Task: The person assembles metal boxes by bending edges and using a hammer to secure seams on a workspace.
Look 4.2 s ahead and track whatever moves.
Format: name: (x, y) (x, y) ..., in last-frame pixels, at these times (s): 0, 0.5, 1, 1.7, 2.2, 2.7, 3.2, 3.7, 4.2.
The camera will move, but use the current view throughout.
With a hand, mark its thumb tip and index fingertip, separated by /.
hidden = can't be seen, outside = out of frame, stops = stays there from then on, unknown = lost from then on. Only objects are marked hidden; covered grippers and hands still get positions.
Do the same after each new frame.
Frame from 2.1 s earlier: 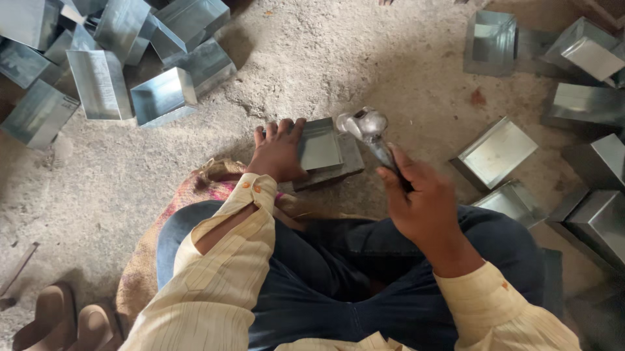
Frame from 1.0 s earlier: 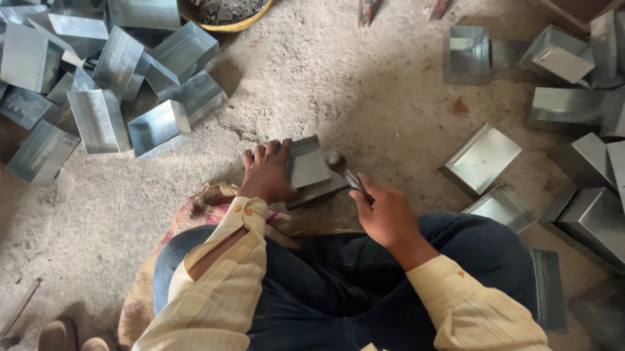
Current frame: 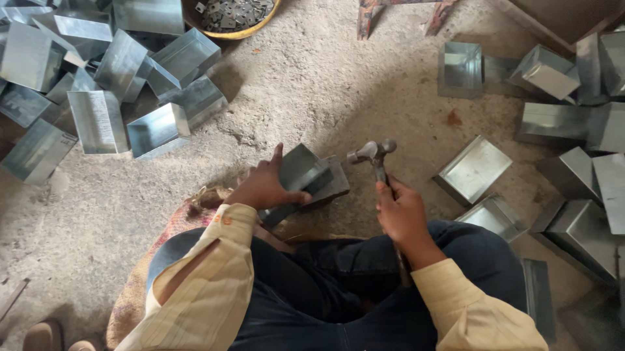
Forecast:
ball-peen hammer: (383, 180) (400, 207) (404, 165) (386, 188) (377, 215) (373, 208) (372, 223) stops
open sheet-metal box: (295, 180) (313, 185) (308, 172) (315, 169) (328, 173) outside hidden hidden hidden
open sheet-metal box: (537, 297) (537, 297) (537, 297) (537, 297) hidden hidden hidden (520, 277) (580, 258)
left hand: (306, 201)/(278, 147) (293, 166)/(310, 155) (310, 166)/(312, 161) (316, 163)/(320, 154) (307, 173)/(278, 131) (116, 2)/(106, 9) (327, 192)/(319, 177) (309, 199)/(302, 180) (312, 199)/(305, 180)
right hand: (377, 184)/(375, 174) (403, 195)/(399, 199) (399, 184)/(414, 159) (378, 194)/(381, 178) (382, 211)/(392, 188) (371, 205)/(384, 172) (479, 197)/(513, 170) (500, 290)/(563, 274) (539, 264)/outside

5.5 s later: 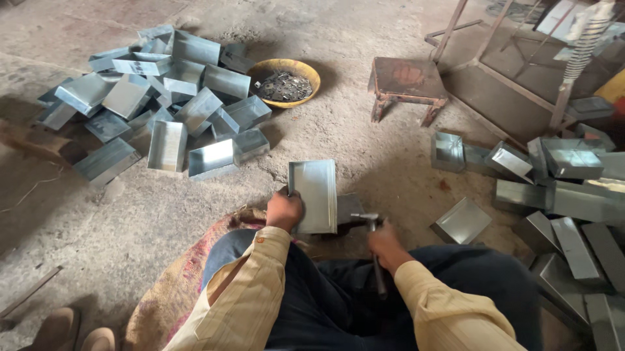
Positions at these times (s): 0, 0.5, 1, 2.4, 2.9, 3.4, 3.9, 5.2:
ball-peen hammer: (374, 239) (386, 207) (368, 180) (425, 164) (403, 192) (409, 175) (407, 175) (396, 179)
open sheet-metal box: (312, 196) (326, 208) (330, 214) (339, 191) (341, 196) (338, 192) (337, 191) (327, 199)
left hand: (295, 189)/(292, 187) (316, 202)/(300, 204) (322, 220)/(310, 213) (328, 191)/(331, 185) (325, 189)/(329, 179) (329, 228)/(337, 182) (328, 226)/(336, 180) (331, 189)/(306, 184)
right hand: (369, 234)/(376, 218) (383, 210)/(379, 220) (369, 189)/(374, 179) (414, 174)/(424, 158) (397, 198)/(398, 193) (399, 181)/(405, 174) (399, 182)/(406, 170) (391, 191)/(393, 185)

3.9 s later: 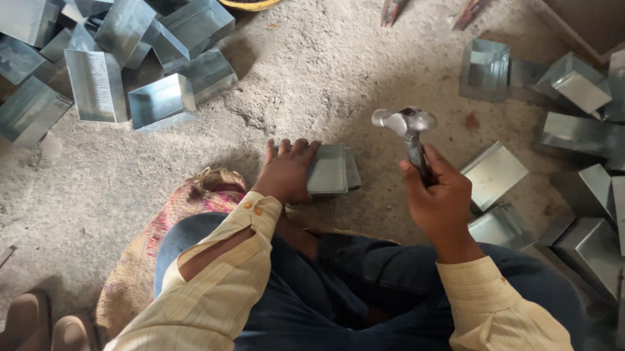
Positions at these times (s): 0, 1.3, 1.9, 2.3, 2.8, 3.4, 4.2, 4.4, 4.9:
ball-peen hammer: (416, 152) (399, 159) (390, 160) (581, 225) (446, 149) (394, 160) (398, 163) (386, 164) (393, 166)
open sheet-metal box: (314, 170) (302, 180) (304, 178) (324, 132) (328, 129) (331, 129) (337, 129) stops
left hand: (308, 203)/(319, 140) (308, 162)/(281, 143) (311, 172)/(279, 137) (324, 176)/(294, 110) (328, 177)/(297, 109) (332, 175)/(302, 106) stops
right hand: (403, 162)/(416, 142) (390, 177)/(394, 165) (384, 174)/(390, 153) (406, 175)/(412, 168) (417, 178)/(419, 166) (387, 178)/(397, 159) (386, 177)/(406, 146) (378, 183)/(392, 152) (381, 185)/(400, 156)

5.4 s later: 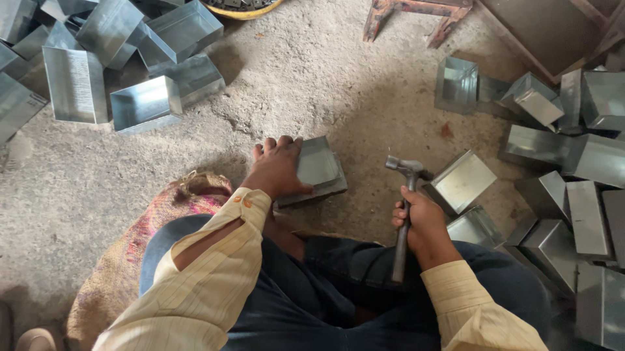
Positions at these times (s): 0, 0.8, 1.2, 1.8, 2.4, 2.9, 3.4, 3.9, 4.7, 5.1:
ball-peen hammer: (406, 203) (393, 208) (391, 215) (429, 165) (385, 160) (379, 164) (335, 178) (329, 188) (326, 183) (335, 183)
open sheet-metal box: (308, 168) (308, 177) (298, 185) (305, 205) (291, 188) (296, 167) (308, 144) (313, 149) stops
left hand: (310, 195)/(299, 139) (293, 190)/(291, 134) (282, 173)/(273, 172) (303, 201)/(288, 189) (300, 171)/(299, 172) (281, 165)/(274, 151) (286, 148)/(278, 127) (292, 148)/(281, 130) stops
right hand: (404, 187)/(406, 194) (388, 194)/(389, 198) (385, 198)/(386, 204) (397, 181)/(406, 162) (380, 169)/(387, 153) (371, 177)/(373, 161) (334, 201)/(341, 171) (323, 199)/(331, 182) (321, 194)/(330, 184) (333, 201)/(338, 186)

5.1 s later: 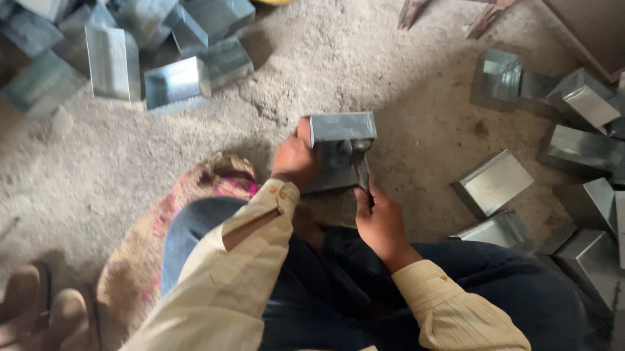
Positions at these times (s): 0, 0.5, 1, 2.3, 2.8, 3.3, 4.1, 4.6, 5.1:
ball-peen hammer: (363, 175) (357, 182) (381, 188) (410, 180) (389, 186) (380, 189) (403, 174) (420, 182) (416, 186)
open sheet-metal box: (341, 141) (335, 144) (315, 150) (333, 163) (327, 162) (326, 161) (311, 177) (326, 176) (331, 175)
left hand: (320, 141)/(309, 123) (321, 140)/(307, 118) (299, 143)/(282, 124) (332, 202)/(323, 134) (316, 196)/(323, 135) (317, 194)/(321, 131) (322, 173)/(298, 144) (334, 177)/(320, 133) (327, 151)/(337, 145)
right hand: (359, 195)/(366, 179) (352, 199)/(362, 186) (379, 205)/(376, 192) (402, 189)/(399, 178) (389, 199)/(397, 184) (377, 200)/(386, 188) (403, 182)/(396, 193) (418, 179)/(407, 179) (412, 183)/(402, 183)

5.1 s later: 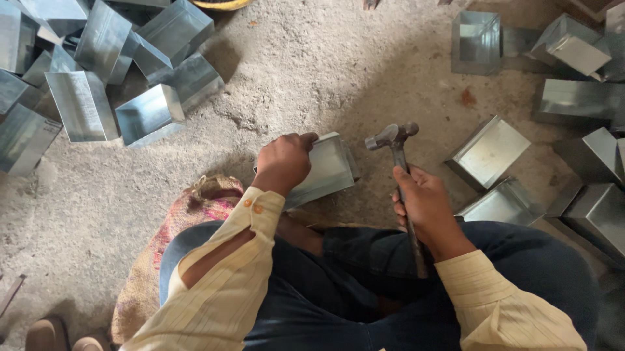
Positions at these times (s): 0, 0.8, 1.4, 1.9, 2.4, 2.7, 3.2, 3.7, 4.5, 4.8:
ball-peen hammer: (401, 171) (370, 155) (606, 184) (466, 99) (382, 154) (384, 157) (398, 168) (418, 155) (406, 161) (414, 150)
open sheet-metal box: (314, 172) (311, 187) (306, 157) (306, 155) (308, 156) (309, 153) (310, 161) (319, 191) (319, 163) (317, 166)
left hand: (305, 149)/(316, 140) (313, 164)/(299, 150) (306, 153)/(308, 146) (306, 151)/(308, 145) (308, 151)/(311, 144) (308, 150)/(311, 143) (320, 162)/(314, 134) (325, 188)/(298, 139) (321, 159)/(325, 141) (303, 182)/(279, 123)
right hand: (395, 168)/(387, 169) (370, 168)/(378, 146) outside/(579, 177) (467, 148)/(454, 119) (390, 179)/(389, 160) (386, 185)/(387, 178) (395, 174)/(387, 181) (413, 179)/(414, 154) (398, 168)/(396, 160) (405, 171)/(403, 162)

